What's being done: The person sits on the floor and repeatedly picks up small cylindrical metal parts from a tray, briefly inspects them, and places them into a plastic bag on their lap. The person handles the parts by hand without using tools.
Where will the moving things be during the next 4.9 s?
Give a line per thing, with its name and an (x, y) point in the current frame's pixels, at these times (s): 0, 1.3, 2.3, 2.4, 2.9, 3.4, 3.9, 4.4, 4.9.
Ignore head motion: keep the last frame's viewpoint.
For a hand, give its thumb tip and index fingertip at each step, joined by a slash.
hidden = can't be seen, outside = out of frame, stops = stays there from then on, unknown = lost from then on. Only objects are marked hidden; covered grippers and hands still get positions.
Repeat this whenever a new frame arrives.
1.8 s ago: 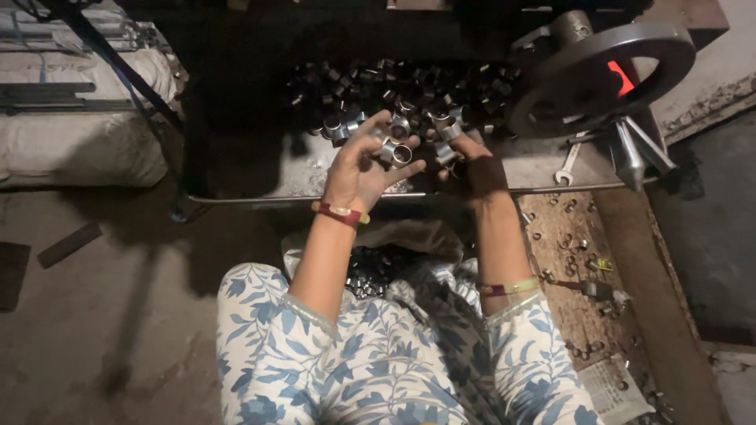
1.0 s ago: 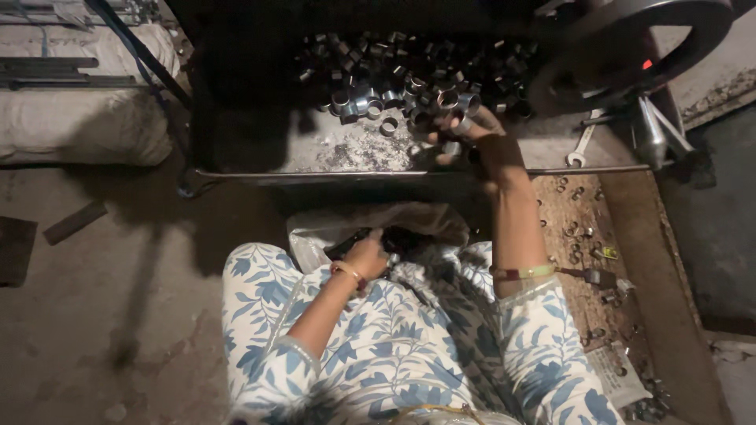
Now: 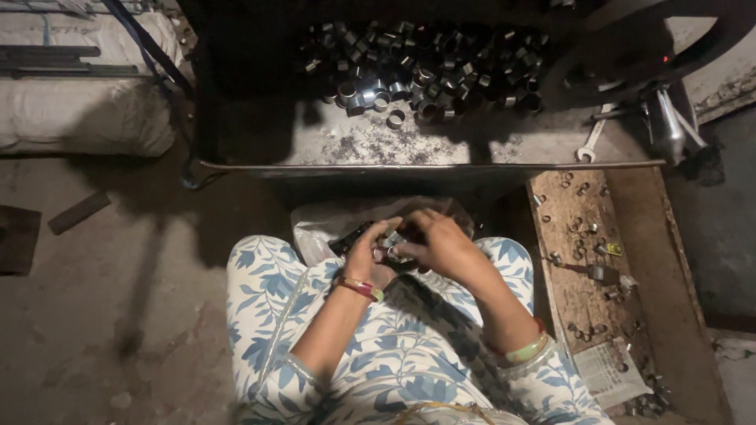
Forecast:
handful of shiny metal rings: (391, 246) (432, 267) (446, 222) (443, 220) hidden hidden hidden hidden hidden
handful of shiny metal rings: hidden hidden (418, 143) (418, 143) (418, 143) (435, 146) (429, 127) (391, 176) (388, 243)
handful of shiny metal rings: hidden hidden hidden hidden hidden hidden hidden (509, 208) (456, 242)
left hand: (382, 223)/(397, 221) (453, 154)/(460, 113) (372, 213)/(397, 212) (375, 217)/(394, 217) (380, 235)/(384, 228) (444, 159)/(420, 117) (434, 139)/(430, 114) (361, 161)/(396, 149) (380, 234)/(388, 220)
right hand: (400, 248)/(410, 219) (450, 233)/(419, 242) (455, 229)/(450, 200) (445, 231)/(439, 201) (469, 141)/(498, 110) (477, 114)/(500, 87) (504, 112)/(506, 98) (528, 189)/(509, 196) (465, 223)/(443, 210)

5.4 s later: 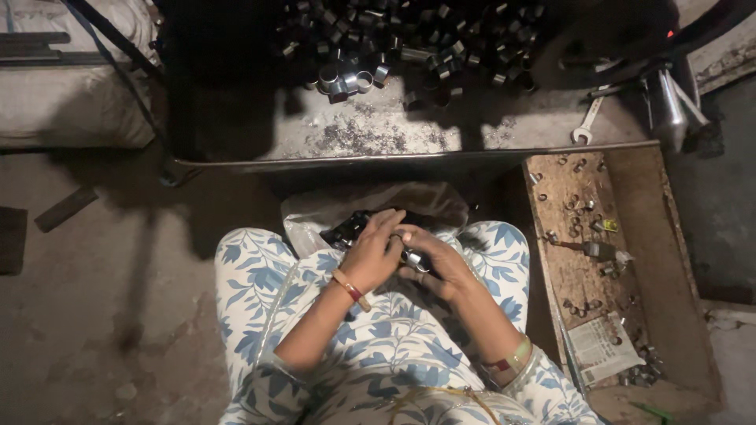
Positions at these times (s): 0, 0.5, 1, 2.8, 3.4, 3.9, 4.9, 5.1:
left hand: (397, 237)/(399, 212) (359, 113)/(363, 89) (366, 116)/(360, 84) (360, 110)/(362, 77) stops
right hand: (409, 237)/(398, 229) (471, 165)/(469, 146) (453, 107)/(465, 93) unknown

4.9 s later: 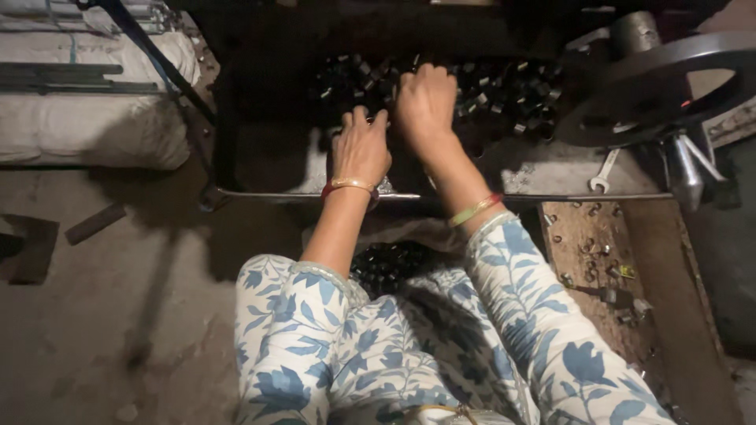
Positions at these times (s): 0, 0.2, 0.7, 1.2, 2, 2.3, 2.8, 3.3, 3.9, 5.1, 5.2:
left hand: (377, 143)/(384, 113) (378, 140)/(384, 111) (384, 138)/(380, 115) (383, 132)/(380, 117) (379, 124)/(370, 119) (377, 127)/(368, 121) (381, 123)/(366, 119) (393, 127)/(359, 113) (392, 102)/(374, 93) (402, 124)/(388, 114) (377, 110)/(368, 109)
right hand: (408, 83)/(413, 89) (396, 100)/(407, 101) (402, 94)/(419, 93) (409, 85)/(422, 75) (722, 307)/(735, 296) (712, 316)/(721, 305) (655, 223)/(662, 201) (469, 153)/(480, 145) (489, 84)/(505, 72) (462, 118)/(479, 100) (478, 119)/(493, 103)

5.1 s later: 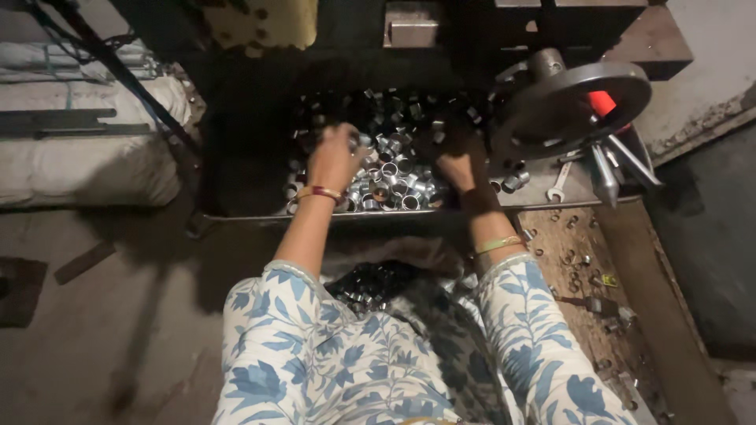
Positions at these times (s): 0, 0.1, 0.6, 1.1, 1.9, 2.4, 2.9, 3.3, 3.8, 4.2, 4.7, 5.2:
handful of shiny metal rings: hidden (326, 132) (324, 145) (354, 199) (368, 256) (368, 271) (375, 279) (377, 281) (375, 283) (374, 287) stops
left hand: (365, 147)/(352, 139) (342, 136)/(334, 136) (307, 134)/(317, 130) (339, 214)/(353, 167) (363, 279)/(377, 225) (362, 297)/(375, 239) (368, 305)/(378, 252) (367, 303)/(383, 265) (375, 286)/(382, 256) (370, 292)/(385, 255) stops
right hand: (420, 139)/(436, 122) (435, 139)/(449, 125) (514, 107)/(503, 103) (513, 119)/(508, 114) (488, 132)/(493, 112) (490, 120)/(490, 110) (484, 123)/(482, 111) (473, 149)/(476, 115) (485, 122)/(479, 112) (482, 122)/(478, 116) stops

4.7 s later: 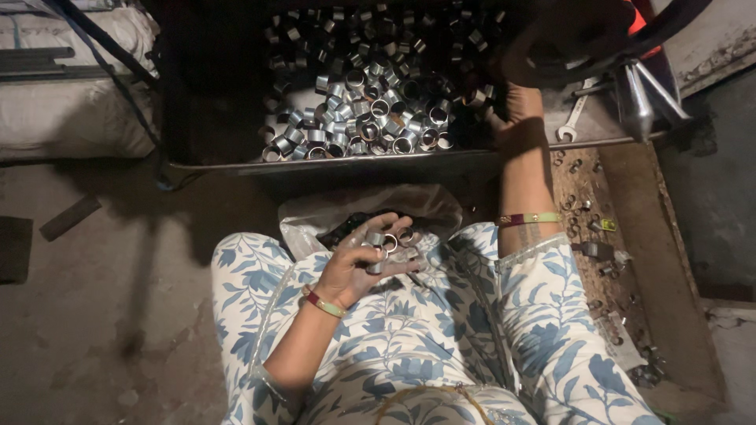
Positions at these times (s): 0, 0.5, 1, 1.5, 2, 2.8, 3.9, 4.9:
handful of shiny metal rings: (380, 248) (378, 248) (380, 240) (358, 246) (354, 243) hidden hidden hidden
handful of shiny metal rings: hidden hidden hidden hidden hidden (393, 237) (377, 255) hidden
left hand: (377, 257)/(395, 218) (377, 255)/(391, 216) (375, 251)/(383, 216) (354, 230)/(357, 228) (346, 227)/(355, 228) (340, 224)/(385, 225) (369, 244)/(382, 240) (314, 153)/(275, 104)
right hand: (503, 60)/(493, 62) (497, 64)/(489, 65) (502, 63)/(492, 65) (509, 59)/(497, 64) (518, 65)/(502, 75) (401, 194)/(391, 190) (403, 229)/(388, 229) (498, 130)/(505, 108)

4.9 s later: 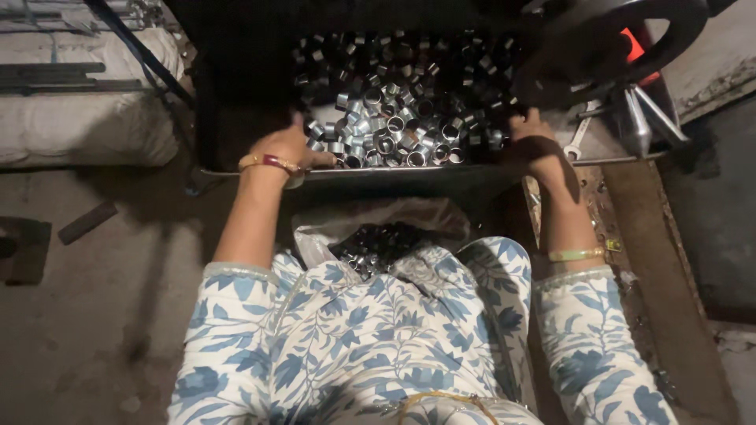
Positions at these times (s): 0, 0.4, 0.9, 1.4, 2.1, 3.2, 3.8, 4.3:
handful of shiny metal rings: hidden (305, 133) (300, 127) (389, 218) (396, 239) (377, 271) (369, 267) (379, 266)
handful of shiny metal rings: hidden (529, 124) (515, 155) (420, 248) (446, 259) (410, 272) (400, 252) hidden
left hand: (331, 161)/(295, 114) (315, 134)/(296, 124) (282, 98)/(292, 99) (378, 243)/(392, 199) (381, 268)/(400, 228) (381, 274)/(393, 260) (362, 238)/(382, 240) (364, 238)/(385, 239)
right hand: (508, 144)/(515, 124) (519, 122)/(533, 104) (542, 149)/(523, 134) (447, 216)/(416, 209) (475, 235)/(456, 234) (405, 267)/(401, 250) (404, 250)/(399, 232) (411, 244)/(406, 222)

